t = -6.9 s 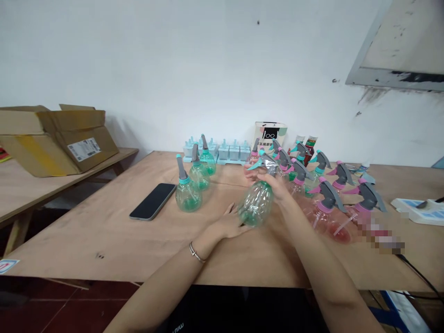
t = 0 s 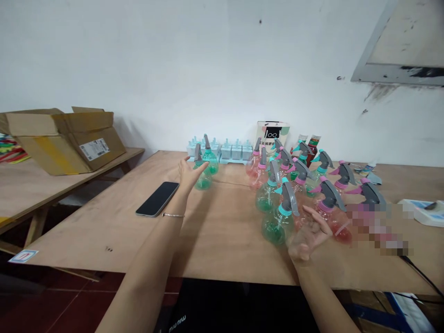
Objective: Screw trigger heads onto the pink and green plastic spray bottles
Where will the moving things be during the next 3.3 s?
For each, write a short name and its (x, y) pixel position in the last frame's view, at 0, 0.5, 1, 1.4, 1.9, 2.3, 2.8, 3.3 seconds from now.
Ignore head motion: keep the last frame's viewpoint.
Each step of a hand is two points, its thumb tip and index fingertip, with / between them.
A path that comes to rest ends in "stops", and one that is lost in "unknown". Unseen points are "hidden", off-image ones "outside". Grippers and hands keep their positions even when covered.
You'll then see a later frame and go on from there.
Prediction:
green spray bottle with grey trigger: (201, 172) (202, 174) (204, 195) (238, 210) (238, 217) (238, 223) (238, 223) (238, 229)
left hand: (206, 164)/(189, 157) (208, 161)/(206, 153) (212, 185)/(212, 169) (236, 187)/(241, 176) unknown
right hand: (303, 243)/(313, 218) (299, 226)/(305, 215) (294, 220)/(301, 214) (295, 219)/(306, 212) (295, 216)/(306, 209) (295, 215)/(303, 209) (294, 215)/(300, 208) (293, 215)/(299, 208)

